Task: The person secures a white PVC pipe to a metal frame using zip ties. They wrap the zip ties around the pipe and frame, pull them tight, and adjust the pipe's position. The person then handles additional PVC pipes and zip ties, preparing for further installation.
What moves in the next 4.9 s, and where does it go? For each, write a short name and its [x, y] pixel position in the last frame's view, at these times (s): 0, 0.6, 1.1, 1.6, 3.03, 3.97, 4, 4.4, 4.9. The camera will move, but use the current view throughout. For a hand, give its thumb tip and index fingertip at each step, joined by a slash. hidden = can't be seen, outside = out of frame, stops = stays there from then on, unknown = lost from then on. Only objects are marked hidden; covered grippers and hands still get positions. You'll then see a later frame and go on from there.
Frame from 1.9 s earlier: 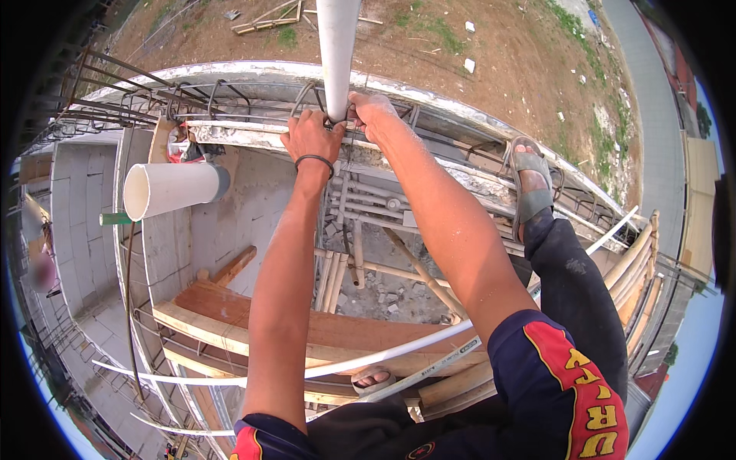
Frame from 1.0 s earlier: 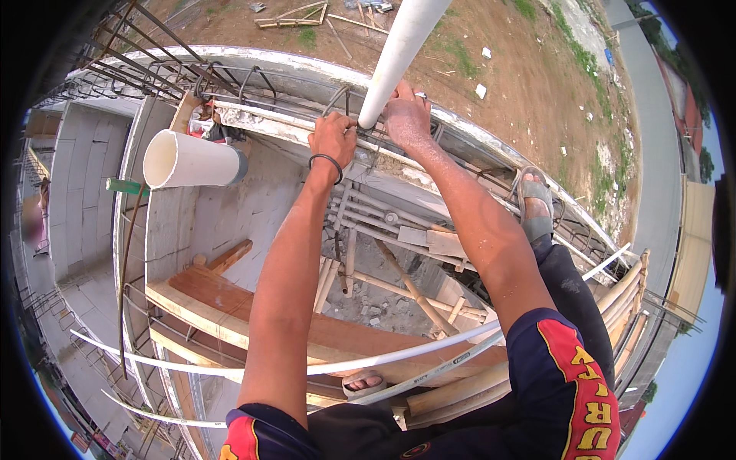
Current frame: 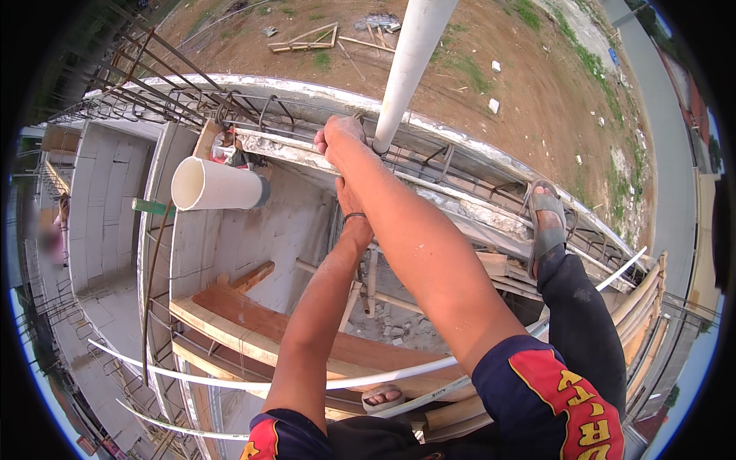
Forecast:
left hand: [380, 191]/[375, 178] [371, 169]/[366, 151] [364, 157]/[363, 147] [359, 152]/[360, 148] [358, 145]/[361, 147] [358, 148]/[364, 155] [360, 148]/[366, 155] [355, 142]/[365, 137] [362, 147]/[361, 134]
right hand: [326, 122]/[323, 131] [301, 166]/[320, 170] [403, 168]/[408, 168] [406, 150]/[402, 146] [379, 162]/[382, 166] [394, 160]/[381, 159] [396, 162]/[383, 160] [412, 153]/[407, 154] [587, 292]/[585, 274]

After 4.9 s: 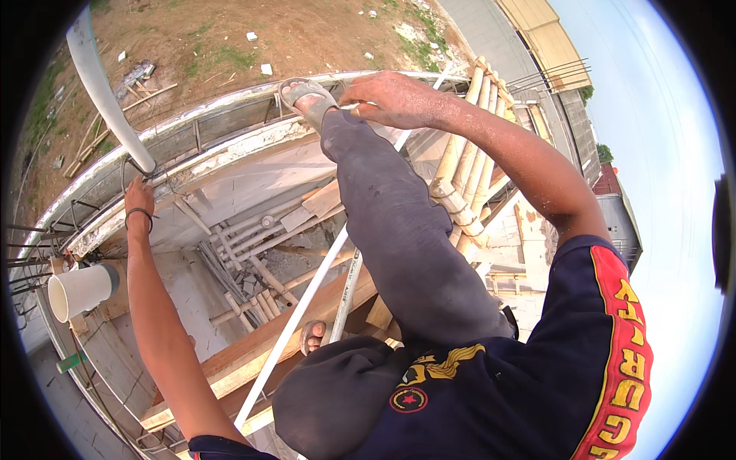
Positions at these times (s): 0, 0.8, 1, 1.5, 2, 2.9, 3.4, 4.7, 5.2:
thin metal tie wire: hidden hidden hidden [451, 181] [443, 177] [438, 142] [349, 18] [457, 95] outside
left hand: [147, 183]/[142, 176] [126, 197]/[122, 190] [133, 199]/[124, 195] [441, 182]/[434, 178] [447, 185]/[435, 182] [431, 127]/[433, 132] [329, 11]/[336, 20] [439, 47]/[440, 66] outside
right hand: [360, 112]/[349, 104] [526, 126]/[527, 124] [498, 195]/[496, 193] [464, 208]/[467, 193] [446, 201]/[451, 194] [449, 198]/[453, 196] [451, 198]/[456, 196] [475, 173]/[492, 140] [425, 28]/[423, 24]

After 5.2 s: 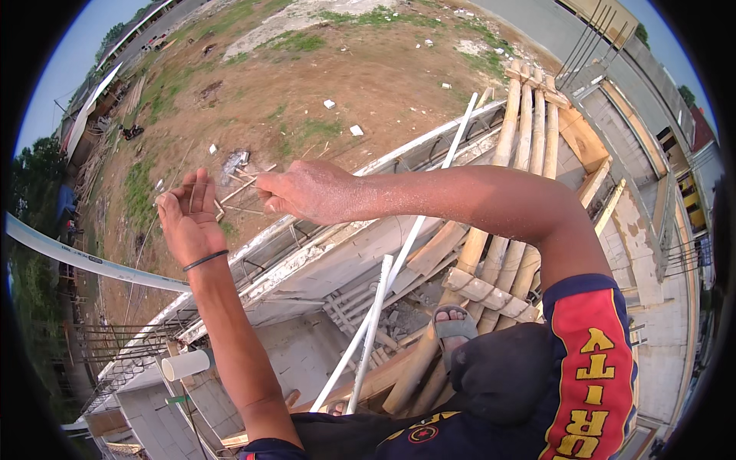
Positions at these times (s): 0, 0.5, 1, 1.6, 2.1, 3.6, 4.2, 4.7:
thin metal tie wire: [184, 190] [243, 207] [306, 202] [262, 266] [236, 276] [248, 316] [257, 305] [274, 287]
left hand: [165, 192]/[180, 190] [178, 229]/[167, 231] [303, 209]/[306, 214] [259, 275]/[271, 281] [213, 261]/[224, 256] [149, 316]/[146, 309] [153, 312]/[153, 309] [196, 282]/[200, 278]
right hand: [273, 204]/[277, 194] [309, 204]/[311, 198] [327, 199]/[321, 196] [253, 246]/[254, 249] [253, 284]/[258, 285] [316, 309]/[325, 314] [328, 280]/[334, 277] [311, 274]/[314, 270]

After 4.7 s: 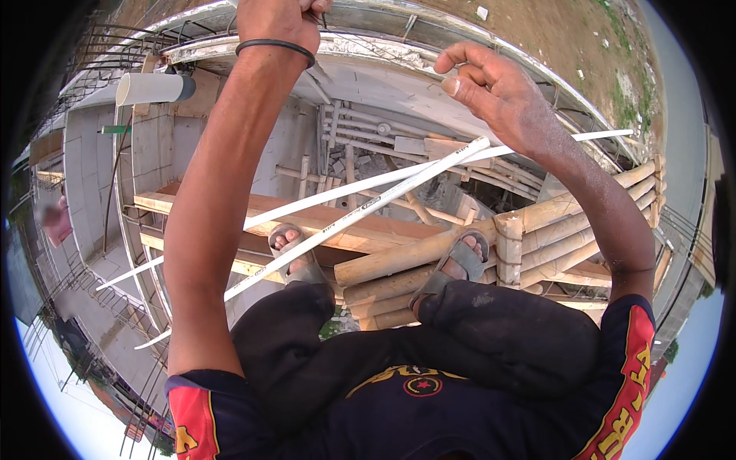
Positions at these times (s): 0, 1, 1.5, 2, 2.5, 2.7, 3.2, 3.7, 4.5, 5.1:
thin metal tie wire: [379, 52] [370, 49] [389, 6] outside outside [361, 36] [389, 18] [379, 21] [344, 39] [376, 54]
right hand: [451, 86]/[446, 83] [452, 109]/[441, 105] [484, 57]/[466, 69] [510, 25]/[481, 36] [490, 35]/[467, 45] [420, 131]/[409, 141] [453, 77]/[441, 82] [446, 87]/[438, 98] [460, 99]/[451, 113] [470, 109]/[466, 114]

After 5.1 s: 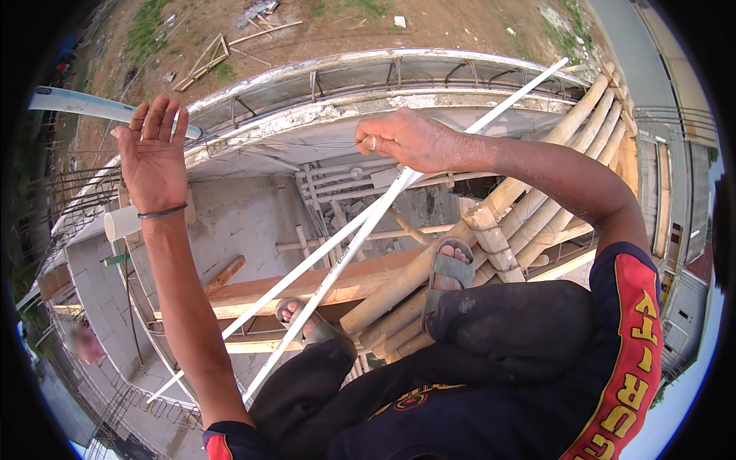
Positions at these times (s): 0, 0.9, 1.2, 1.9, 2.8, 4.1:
white PVC pipe with printed lettering: [319, 294] [319, 294] [319, 294] [319, 294] [264, 366] [214, 264]
thin metal tie wire: [270, 144] [337, 148] [337, 147] [329, 140] [383, 165] [277, 59]
left hand: [123, 128]/[152, 106] [321, 131]/[323, 130] [325, 129]/[327, 134] [314, 116]/[323, 117] [381, 227]/[367, 211] [169, 410]/[177, 410]
right hand: [365, 146]/[368, 150] [346, 163]/[373, 176] [345, 158]/[382, 174] [340, 147]/[370, 169] [335, 115]/[340, 136] [309, 93]/[289, 70]

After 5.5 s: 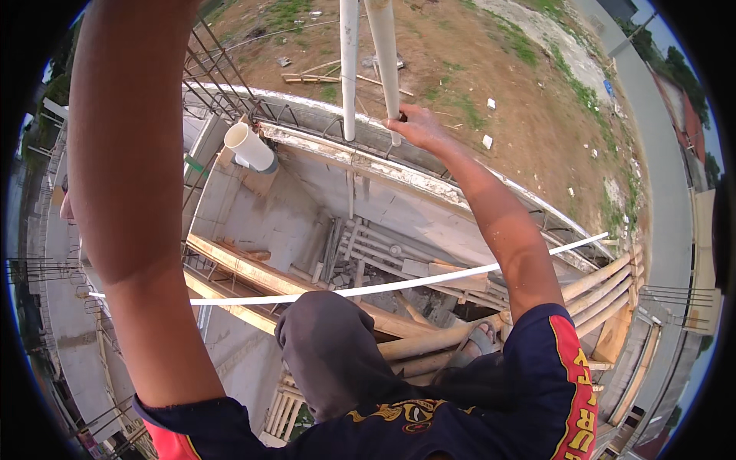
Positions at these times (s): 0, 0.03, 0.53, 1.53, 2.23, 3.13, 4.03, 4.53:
white PVC pipe with printed lettering: [381, 29] [383, 30] [388, 21] [394, 46] [378, 87] [407, 65] [386, 72] [391, 80]
thin metal tie wire: [370, 114] [370, 113] [363, 118] [368, 129] [431, 125] [451, 186] [435, 198] [454, 85]
right hand: [388, 126]/[395, 121] [383, 123]/[391, 118] [365, 124]/[374, 121] [369, 132]/[376, 132] [429, 132]/[424, 137] [450, 195]/[443, 200] [431, 206]/[421, 213] [438, 92]/[428, 101]

